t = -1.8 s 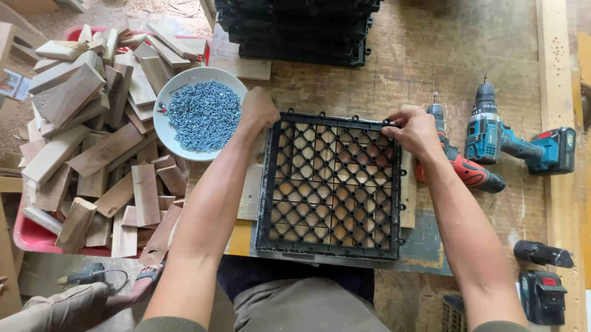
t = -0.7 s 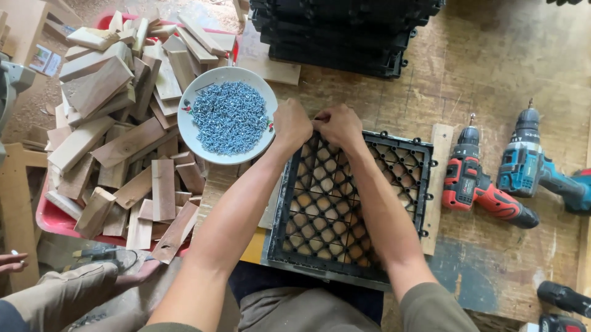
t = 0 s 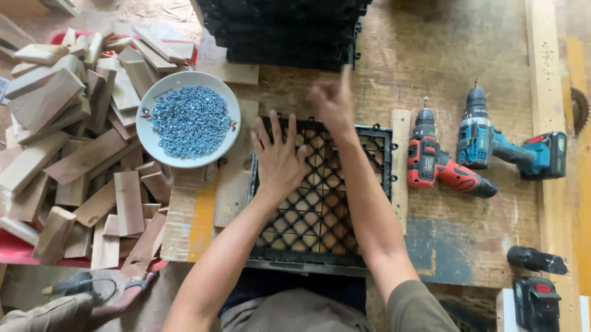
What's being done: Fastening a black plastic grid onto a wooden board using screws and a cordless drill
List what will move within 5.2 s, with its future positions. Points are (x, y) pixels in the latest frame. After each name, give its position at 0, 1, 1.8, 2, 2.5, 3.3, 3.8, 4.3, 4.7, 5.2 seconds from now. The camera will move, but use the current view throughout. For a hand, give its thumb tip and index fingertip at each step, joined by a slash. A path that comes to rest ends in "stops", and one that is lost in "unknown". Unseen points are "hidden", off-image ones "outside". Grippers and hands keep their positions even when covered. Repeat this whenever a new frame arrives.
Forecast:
red cordless drill: (433, 161) (433, 161) (433, 161) (433, 161) (433, 161) (477, 156) (381, 174) (344, 176) (344, 172) (376, 171)
small metal screw: hidden hidden hidden hidden hidden hidden hidden hidden (264, 138) (294, 138)
left hand: (304, 142)/(291, 114) (311, 201)/(294, 142) (317, 255)/(312, 185) (316, 256)/(311, 185) (211, 125)/(212, 117) (203, 109)/(207, 122) (193, 118)/(195, 114) (186, 116)/(189, 119) (253, 131)/(258, 137) (286, 128)/(291, 137)
right hand: (315, 90)/(351, 62) (358, 202)/(369, 171) (339, 249)/(355, 187) (341, 254)/(354, 188) (440, 191)/(442, 148) (454, 179)/(454, 146) (351, 198)/(360, 180) (319, 199)/(328, 188) (324, 203)/(340, 186) (364, 203)/(373, 184)

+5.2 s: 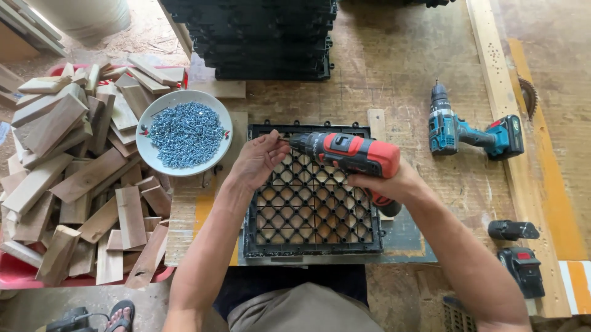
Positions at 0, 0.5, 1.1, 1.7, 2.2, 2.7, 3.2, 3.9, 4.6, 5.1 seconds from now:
red cordless drill: (356, 160) (437, 112) (407, 106) (395, 109) (376, 120) (292, 145) (315, 146) (296, 150) (301, 153) (308, 154)
small metal screw: hidden hidden hidden hidden hidden hidden hidden (217, 134) (227, 140) (237, 140)
left hand: (274, 131)/(279, 139) (369, 182)/(346, 129) (366, 182)/(344, 131) (366, 183)/(343, 134) (278, 137)/(245, 105) (189, 149)/(185, 140) (180, 145)/(184, 139) (204, 135)/(208, 132) (223, 136)/(230, 141) (230, 134)/(238, 139)
right hand: (348, 186)/(354, 170) (431, 135)/(423, 124) (403, 129)/(411, 128) (400, 133)/(406, 131) (397, 136)/(377, 98) (308, 164)/(296, 129) (329, 167)/(319, 132) (294, 174)/(298, 166) (292, 178)/(298, 166) (305, 175)/(310, 168)

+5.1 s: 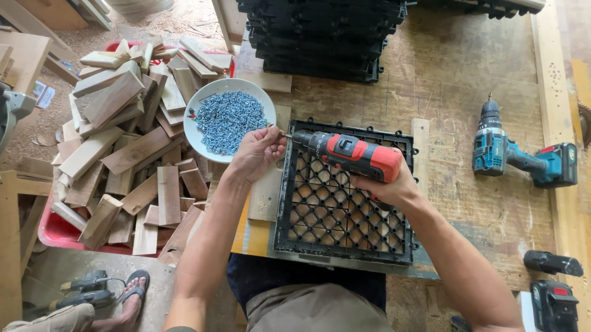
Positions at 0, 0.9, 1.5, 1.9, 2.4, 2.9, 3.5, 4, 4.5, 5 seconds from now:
red cordless drill: (356, 159) (350, 114) (334, 107) (316, 104) (365, 123) (431, 166) (450, 168) stops
left hand: (277, 128)/(283, 134) (324, 175)/(300, 144) (323, 176)/(300, 143) (321, 174)/(299, 142) (320, 179)/(298, 146) (309, 125)/(304, 125) (360, 155)/(341, 120) (320, 153)/(305, 121) (157, 150)/(128, 137) (227, 131)/(234, 135)
right hand: (350, 180)/(356, 173) (352, 140)/(359, 139) (340, 131)/(339, 124) (328, 126)/(326, 117) (371, 150)/(362, 123) (441, 180)/(439, 145) (383, 153)/(402, 129) (380, 154)/(399, 129) (225, 136)/(219, 114) (469, 198)/(480, 177)

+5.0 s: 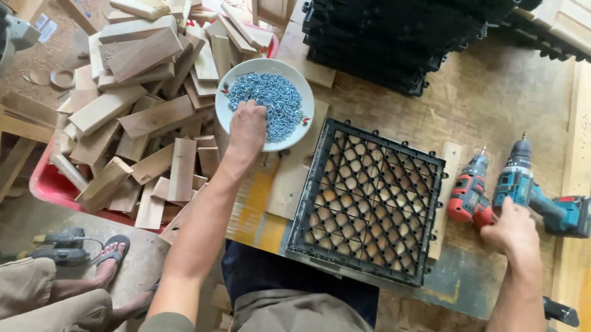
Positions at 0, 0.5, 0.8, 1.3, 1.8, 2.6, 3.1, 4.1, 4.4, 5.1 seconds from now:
red cordless drill: (471, 195) (476, 187) (468, 218) (494, 241) (556, 211) (520, 185) (509, 186) (403, 182) (404, 197) (414, 212)
small metal screw: hidden hidden hidden (412, 182) (462, 184) hidden hidden hidden hidden hidden
left hand: (254, 114)/(260, 120) (280, 117)/(279, 118) (375, 167)/(378, 165) (409, 176)/(413, 180) (445, 193)/(433, 164) (439, 217)/(436, 159) (438, 216)/(436, 158) (256, 115)/(257, 116) (269, 121)/(265, 121) (270, 117)/(274, 112)
right hand: (488, 231)/(502, 212) (474, 207)/(485, 175) (452, 235)/(459, 227) (479, 257)/(485, 249) (548, 238)/(535, 223) (526, 211)/(525, 210) (519, 211)/(526, 214) (382, 201)/(394, 196) (383, 217)/(396, 214) (396, 233)/(404, 214)

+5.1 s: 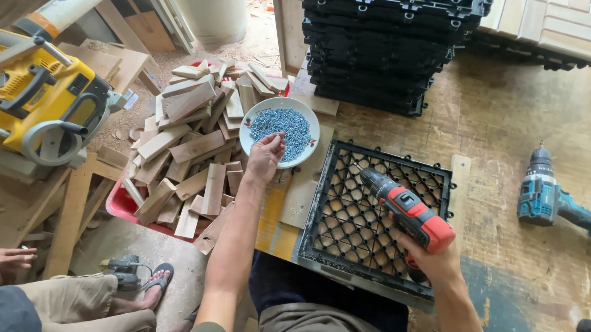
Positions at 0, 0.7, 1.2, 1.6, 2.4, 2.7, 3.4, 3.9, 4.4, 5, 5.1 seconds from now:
red cordless drill: (413, 215) (393, 211) (383, 207) (379, 210) (542, 309) (520, 288) (525, 287) (513, 282) (508, 280) (501, 278) (501, 279)
small metal screw: hidden hidden (320, 165) (319, 168) hidden hidden (414, 256) stops
left hand: (280, 138)/(283, 135) (295, 144)/(294, 142) (320, 168)/(324, 166) (319, 168)/(322, 167) (424, 245)/(436, 226) (438, 269)/(437, 232) (417, 273)/(430, 255) (411, 258)/(417, 260) (413, 257)/(410, 260) stops
right hand: (396, 236)/(403, 218) (380, 232)/(385, 221) (368, 232)/(378, 225) (370, 227)/(380, 225) outside/(542, 327) (543, 325)/(542, 315) (534, 323)/(534, 314) (518, 313)/(517, 305) (514, 310)/(521, 304) stops

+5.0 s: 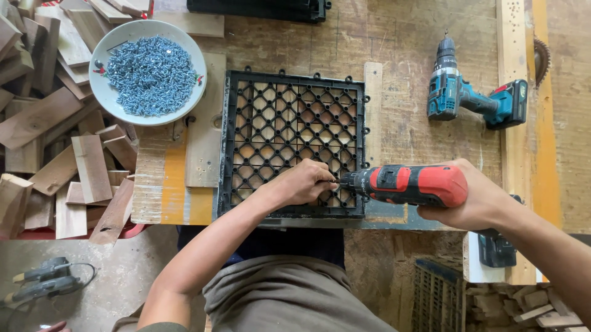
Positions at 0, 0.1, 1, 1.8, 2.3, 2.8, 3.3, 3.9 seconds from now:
red cordless drill: (413, 186) (413, 187) (423, 187) (412, 191) (384, 173) (371, 168) (372, 172) (389, 176)
small metal screw: hidden hidden hidden hidden (266, 152) (273, 147) (279, 152) (288, 153)
left hand: (335, 186)/(334, 187) (337, 187)/(334, 187) (349, 222)/(352, 173) (344, 193)/(350, 162) (265, 142)/(275, 139) (269, 147)/(279, 144) (271, 144)/(283, 151) (279, 146)/(292, 156)
right hand: (423, 212)/(434, 205) (422, 212)/(431, 205) (443, 213)/(449, 205) (440, 211)/(440, 201) (378, 197)/(386, 190) (364, 195)/(360, 178) (366, 199)/(365, 187) (379, 199)/(380, 184)

